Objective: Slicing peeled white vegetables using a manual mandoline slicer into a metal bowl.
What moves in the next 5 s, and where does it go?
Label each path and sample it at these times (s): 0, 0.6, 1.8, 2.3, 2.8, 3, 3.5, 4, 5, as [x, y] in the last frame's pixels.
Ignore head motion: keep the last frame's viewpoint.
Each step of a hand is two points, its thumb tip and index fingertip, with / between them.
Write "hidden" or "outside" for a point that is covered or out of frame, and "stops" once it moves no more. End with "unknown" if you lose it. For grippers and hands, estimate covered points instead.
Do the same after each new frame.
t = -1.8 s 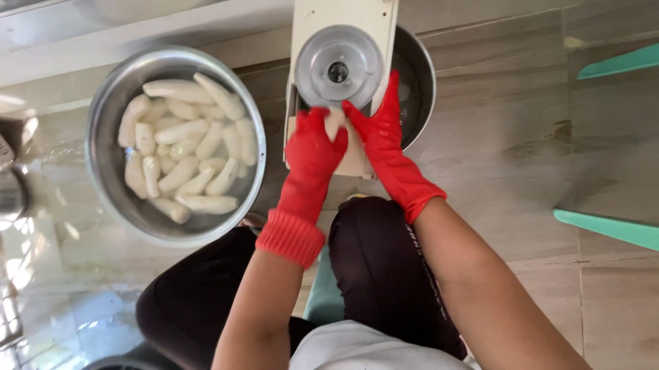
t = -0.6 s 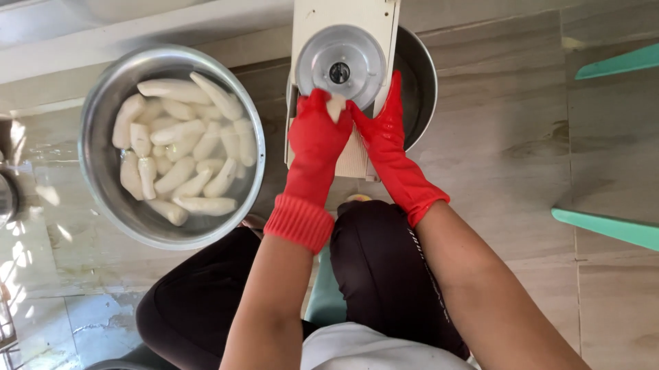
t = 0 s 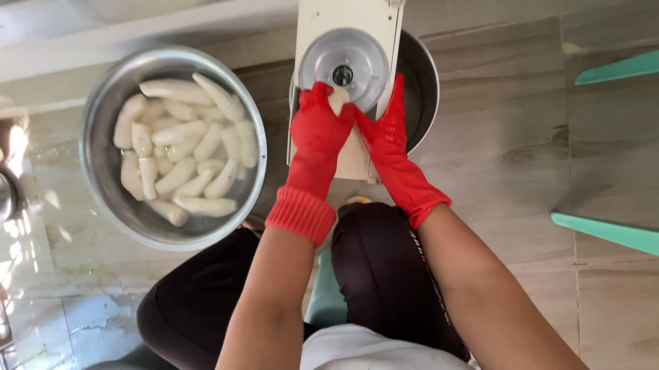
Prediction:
peeled white vegetable piece: [337, 100] [337, 96] [343, 87] [337, 94] [335, 121] [337, 95] [336, 99] [339, 108] [335, 142]
left hand: [348, 108]/[331, 96] [348, 107]/[332, 94] [353, 100]/[336, 86] [348, 104]/[331, 91] [347, 124]/[331, 112] [346, 106]/[330, 95] [348, 107]/[330, 94] [349, 116]/[333, 106] [347, 142]/[331, 130]

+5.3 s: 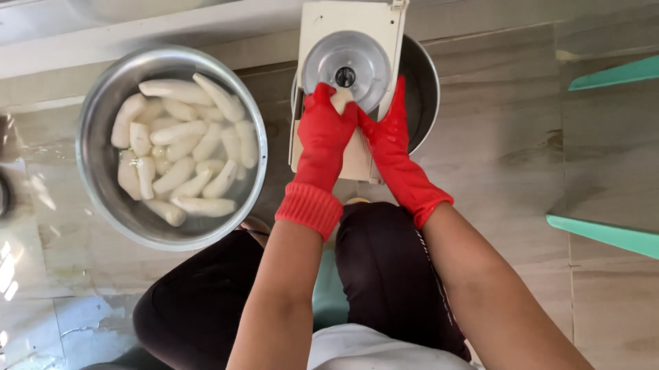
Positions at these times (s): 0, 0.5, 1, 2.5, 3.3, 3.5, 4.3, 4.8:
peeled white vegetable piece: [341, 100] [340, 101] [338, 109] [341, 116] [342, 99] [345, 100] [338, 147] [343, 134]
left hand: [351, 111]/[334, 99] [351, 109]/[333, 98] [351, 115]/[333, 108] [351, 117]/[338, 115] [350, 106]/[338, 101] [353, 105]/[339, 100] [347, 145]/[336, 137] [350, 135]/[339, 128]

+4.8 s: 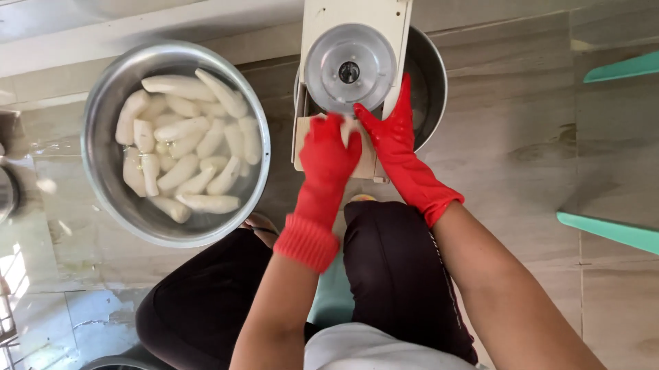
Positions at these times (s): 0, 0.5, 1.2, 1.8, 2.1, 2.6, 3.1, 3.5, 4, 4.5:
peeled white vegetable piece: [346, 132] [345, 109] [343, 141] [345, 143] [349, 96] [345, 104] [340, 131] [338, 135] [342, 131] [342, 153]
left hand: [354, 132]/[342, 125] [355, 113]/[340, 104] [352, 140]/[340, 130] [353, 142]/[341, 134] [357, 101]/[344, 93] [360, 114]/[338, 97] [352, 140]/[334, 122] [344, 127]/[339, 124] [351, 141]/[335, 115] [355, 152]/[337, 135]

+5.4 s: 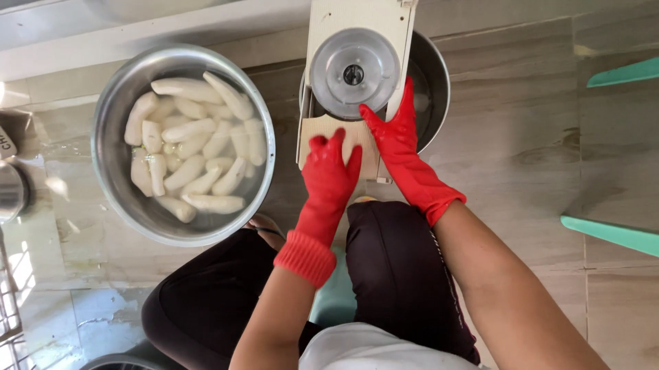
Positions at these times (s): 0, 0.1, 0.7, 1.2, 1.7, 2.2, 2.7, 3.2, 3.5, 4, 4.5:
peeled white vegetable piece: [347, 148] [347, 148] [349, 137] [347, 151] [348, 145] [351, 119] [338, 92] [339, 144] [340, 138] [340, 143] hidden
left hand: [357, 146]/[341, 130] [356, 148]/[340, 133] [358, 142]/[345, 131] [357, 150]/[341, 136] [357, 143]/[341, 131] [360, 124]/[342, 108] [352, 87]/[336, 85] [351, 143]/[331, 134] [346, 131]/[345, 120] [344, 129]/[345, 118] [347, 120]/[349, 112]

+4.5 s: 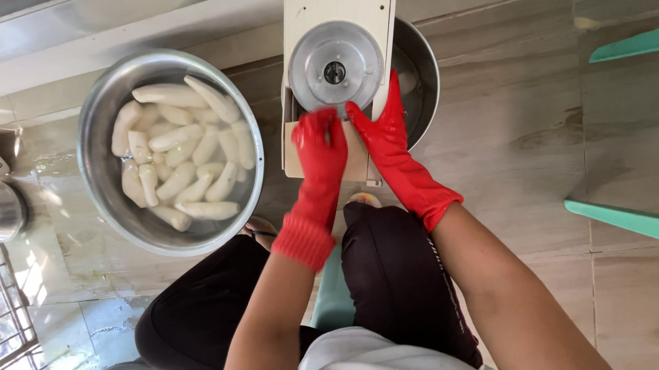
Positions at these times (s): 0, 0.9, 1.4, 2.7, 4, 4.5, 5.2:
left hand: [332, 117]/[333, 109] [329, 115]/[335, 113] [325, 99]/[332, 98] [329, 124]/[326, 111] [318, 131]/[327, 113] [318, 106]/[324, 83] [318, 132]/[329, 110]

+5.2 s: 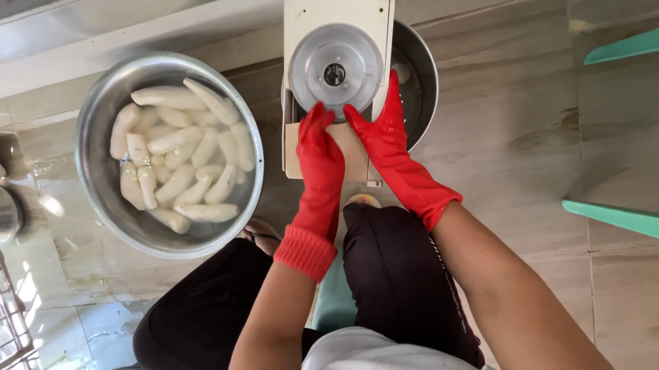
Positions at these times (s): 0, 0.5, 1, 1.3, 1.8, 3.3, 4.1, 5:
peeled white vegetable piece: hidden hidden hidden hidden hidden hidden [331, 124] [334, 107]
left hand: [320, 132]/[331, 110] [322, 95]/[328, 72] [326, 86]/[331, 64] [325, 88]/[332, 62] [320, 132]/[331, 109] [321, 82]/[328, 57] [314, 126]/[329, 94] [323, 95]/[331, 72]

